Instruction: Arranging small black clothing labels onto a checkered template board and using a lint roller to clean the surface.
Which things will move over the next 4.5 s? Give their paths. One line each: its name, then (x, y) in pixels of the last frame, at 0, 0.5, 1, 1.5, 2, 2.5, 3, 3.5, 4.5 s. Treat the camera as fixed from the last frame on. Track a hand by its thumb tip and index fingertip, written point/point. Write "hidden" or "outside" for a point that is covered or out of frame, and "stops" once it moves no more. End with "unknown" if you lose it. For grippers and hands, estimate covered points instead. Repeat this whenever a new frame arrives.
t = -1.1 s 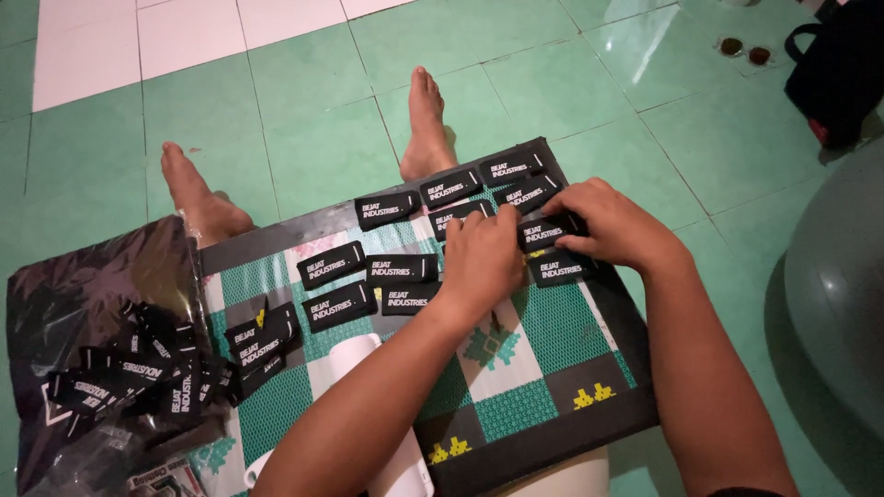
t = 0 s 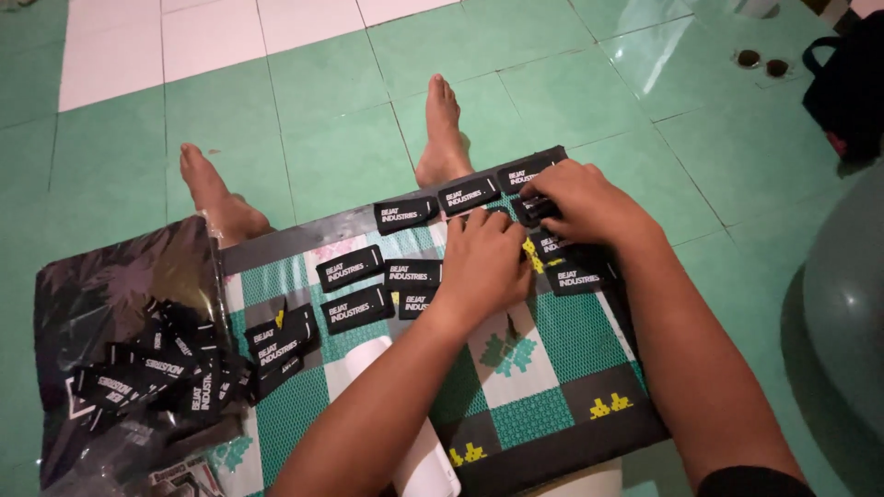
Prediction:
right hand: (544, 223)/(533, 193) (550, 227)/(532, 194) (552, 229)/(531, 195) (552, 226)/(525, 196) (559, 218)/(527, 213) (556, 221)/(527, 225) (554, 221)/(528, 227) (554, 222)/(531, 226) (539, 186)/(511, 157)

